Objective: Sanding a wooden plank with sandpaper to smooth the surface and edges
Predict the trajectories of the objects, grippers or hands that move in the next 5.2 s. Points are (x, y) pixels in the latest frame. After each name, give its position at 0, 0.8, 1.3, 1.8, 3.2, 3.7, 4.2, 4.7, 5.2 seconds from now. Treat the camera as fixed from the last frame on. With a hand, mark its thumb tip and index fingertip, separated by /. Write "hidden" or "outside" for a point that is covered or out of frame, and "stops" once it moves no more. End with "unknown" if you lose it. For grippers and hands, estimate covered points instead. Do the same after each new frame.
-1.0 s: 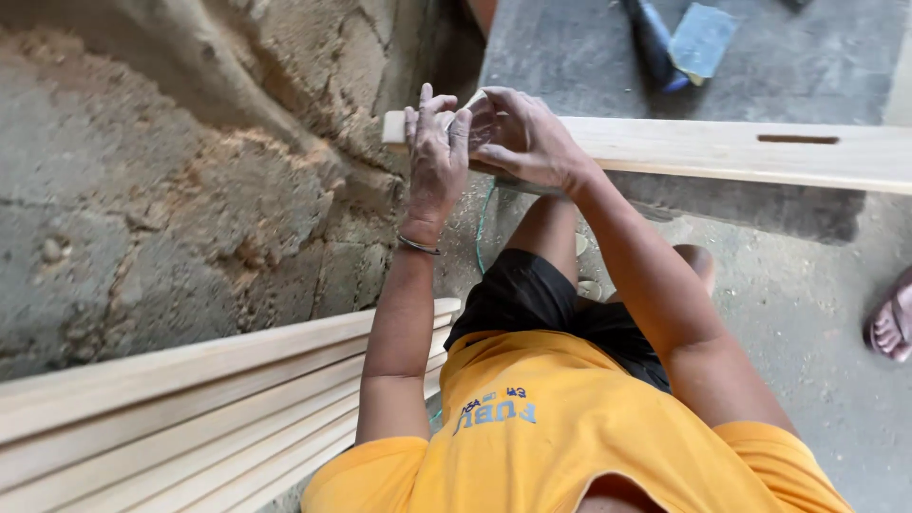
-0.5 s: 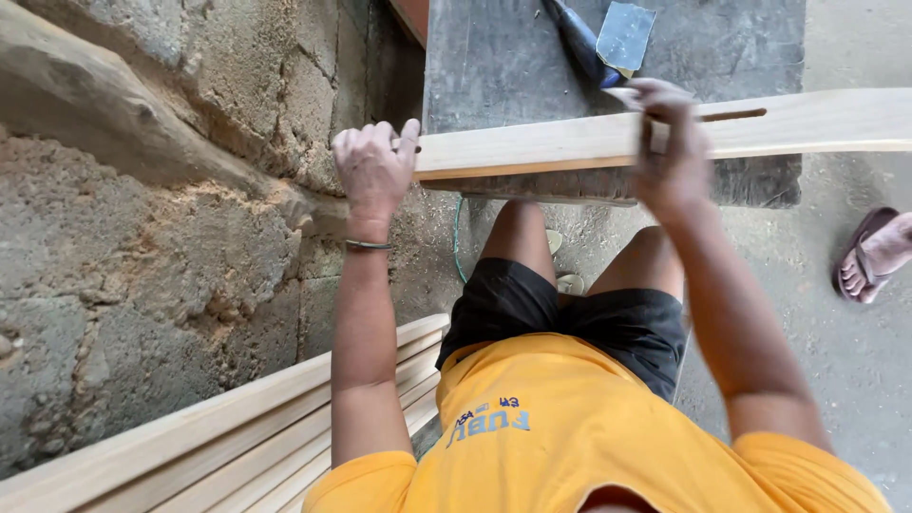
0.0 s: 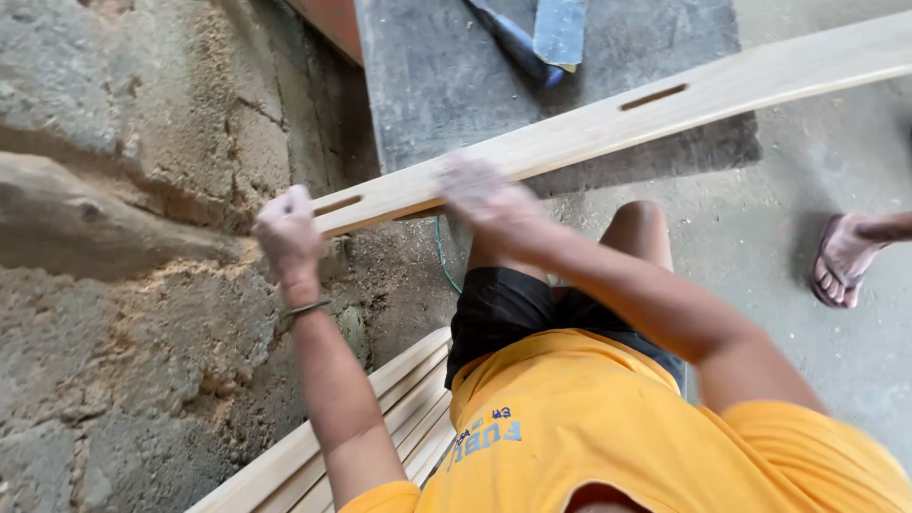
long pale wooden plank with slots: (715, 91) (647, 109) (591, 126) (551, 134) (591, 113) (557, 131) (551, 127) (549, 134) (538, 140)
small folded piece of sandpaper: (459, 177) (553, 139) (701, 105) outside (719, 64) (701, 79) (706, 68) (470, 155) (337, 213)
left hand: (297, 193)/(308, 208) (497, 176)/(468, 134) (490, 201)/(455, 146) (456, 200)/(423, 149) (562, 158)/(534, 104) (406, 209)/(358, 171) (338, 228)/(284, 184) (296, 240)/(239, 210) (205, 299)/(166, 292)
right hand: (471, 206)/(442, 186) (551, 174)/(541, 148) (681, 128)/(675, 100) (908, 69)/(898, 43) (716, 97)/(709, 68) (694, 108)/(673, 78) (697, 104)/(669, 82) (499, 181)/(453, 172) (359, 232)/(318, 223)

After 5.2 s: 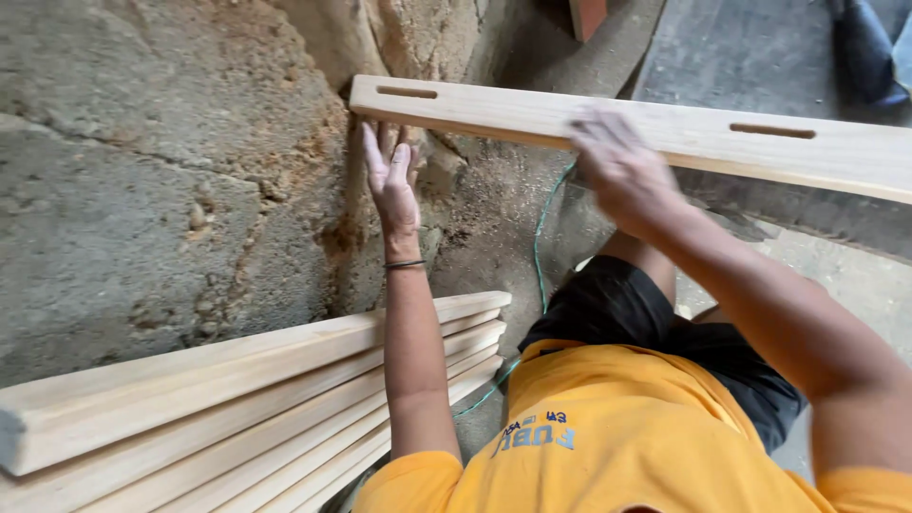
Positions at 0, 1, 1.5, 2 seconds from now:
long pale wooden plank with slots: (862, 157) (868, 157) (877, 159) (896, 157)
small folded piece of sandpaper: (594, 128) (544, 96) outside outside
left hand: (402, 148)/(366, 124) (461, 125)/(413, 102) (788, 146)/(790, 90) (850, 182)/(829, 106)
right hand: (601, 158)/(569, 129) (532, 134)/(526, 109) outside outside

